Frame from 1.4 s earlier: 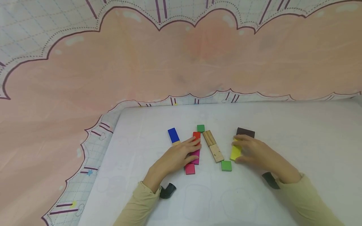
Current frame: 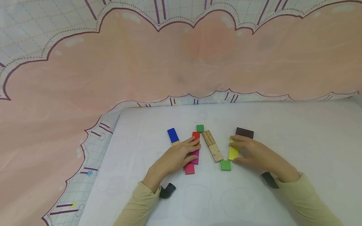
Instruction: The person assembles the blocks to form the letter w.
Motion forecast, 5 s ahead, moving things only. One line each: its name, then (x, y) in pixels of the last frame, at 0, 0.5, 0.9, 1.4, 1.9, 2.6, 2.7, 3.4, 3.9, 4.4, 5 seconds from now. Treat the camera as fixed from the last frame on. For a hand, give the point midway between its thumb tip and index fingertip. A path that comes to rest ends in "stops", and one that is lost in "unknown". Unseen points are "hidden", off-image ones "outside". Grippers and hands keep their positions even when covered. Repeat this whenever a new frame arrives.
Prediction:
right hand: (228, 153) (227, 154) (228, 152) (229, 144) (233, 138) (236, 135) (237, 134) (237, 132) (235, 130) (234, 127) (233, 126)

